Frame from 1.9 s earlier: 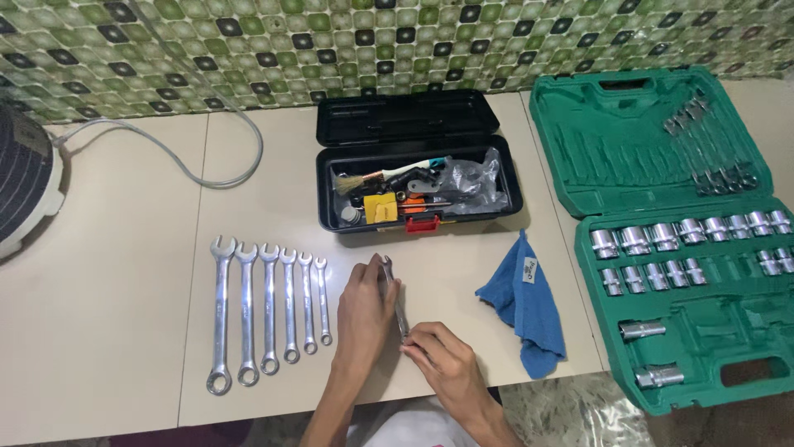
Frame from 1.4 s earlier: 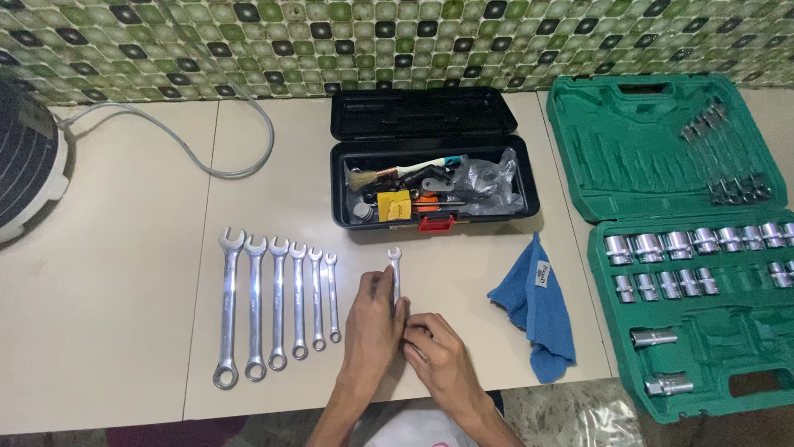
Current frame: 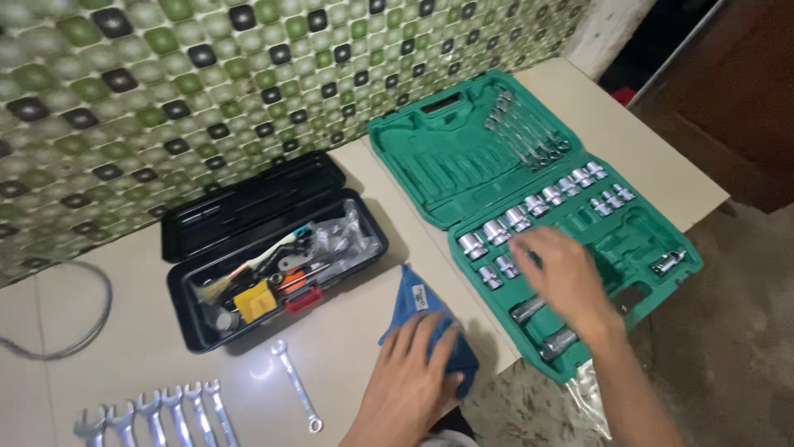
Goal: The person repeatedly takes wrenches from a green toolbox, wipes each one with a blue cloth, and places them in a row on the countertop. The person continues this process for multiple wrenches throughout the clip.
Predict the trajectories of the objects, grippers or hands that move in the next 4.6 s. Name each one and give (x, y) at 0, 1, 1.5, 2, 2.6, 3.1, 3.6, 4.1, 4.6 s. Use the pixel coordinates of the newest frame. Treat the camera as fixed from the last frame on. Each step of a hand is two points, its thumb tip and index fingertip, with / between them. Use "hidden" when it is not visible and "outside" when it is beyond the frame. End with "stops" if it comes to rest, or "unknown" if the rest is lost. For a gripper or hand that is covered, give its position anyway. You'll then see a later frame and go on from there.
silver combination wrench: (511, 145) (511, 145) (513, 136) (511, 135) (520, 128) (513, 146) (445, 277) (377, 334) (386, 339)
left hand: (455, 380)/(448, 329) (504, 178)/(521, 151) (510, 175)/(523, 151) (509, 177)/(523, 152) (511, 172)/(511, 137) (513, 153)/(518, 148) (447, 275)/(465, 264) (384, 362)/(392, 329) (389, 368)/(388, 345)
right hand: (514, 251)/(514, 242) (530, 162)/(532, 154) (529, 162)/(530, 153) (524, 164)/(529, 154) (533, 148)/(534, 146) (535, 180)/(524, 179) (486, 320)/(470, 317) (422, 368)/(417, 324) (466, 329)/(426, 319)

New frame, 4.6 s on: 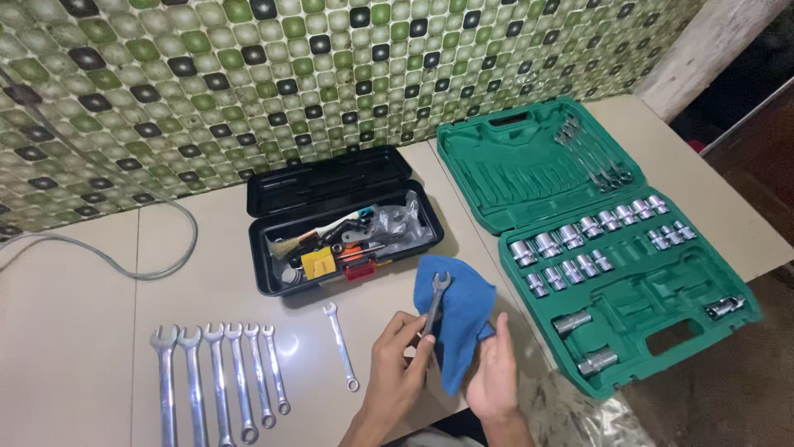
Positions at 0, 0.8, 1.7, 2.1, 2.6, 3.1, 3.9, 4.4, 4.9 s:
silver combination wrench: (433, 312) (442, 323) (451, 337) (446, 334) (441, 338) (454, 353) (399, 326) (390, 319) (385, 334)
blue cloth: (457, 315) (469, 320) (461, 323) (462, 318) (456, 322) (448, 347) (409, 378) (470, 342) (470, 342)
left hand: (432, 337)/(434, 317) (443, 341)/(435, 331) (444, 355)/(443, 353) (432, 356)/(431, 353) (429, 352)/(435, 349) (428, 343)/(424, 336) (379, 297)/(381, 289) (357, 288)/(359, 282) (357, 290)/(358, 282)
right hand: (504, 322)/(467, 308) (454, 334)/(485, 305) (473, 332)/(469, 324) (494, 320)/(484, 304) (467, 346)/(467, 320) (465, 342)/(457, 339) (420, 366)/(412, 356) (510, 344)/(527, 315) (407, 393)/(411, 379)

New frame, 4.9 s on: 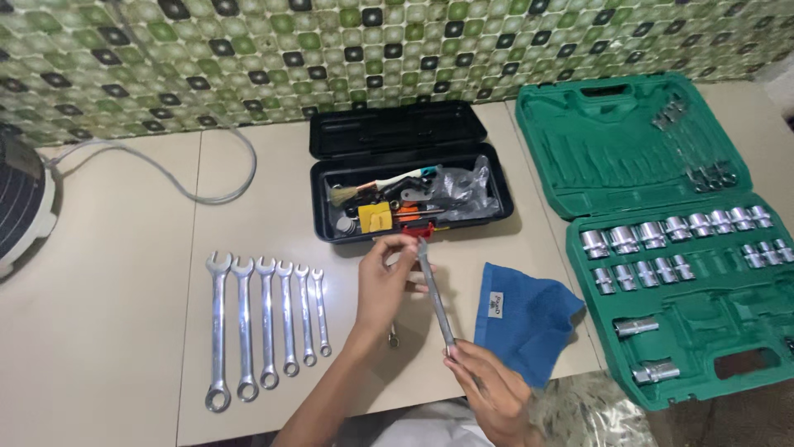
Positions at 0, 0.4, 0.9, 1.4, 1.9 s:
small silver combination wrench: (392, 332) (388, 317) (384, 300) stops
silver combination wrench: (437, 298) (428, 301) (414, 293) (402, 296) (400, 299)
left hand: (413, 248)/(413, 240) (411, 280)/(403, 242) (398, 316)/(384, 280) (396, 321)/(384, 282) (393, 321)/(388, 286)
right hand: (449, 359)/(457, 348) (439, 362)/(443, 353) (422, 348)/(426, 340) (411, 352)/(413, 343) (407, 357)/(409, 347)

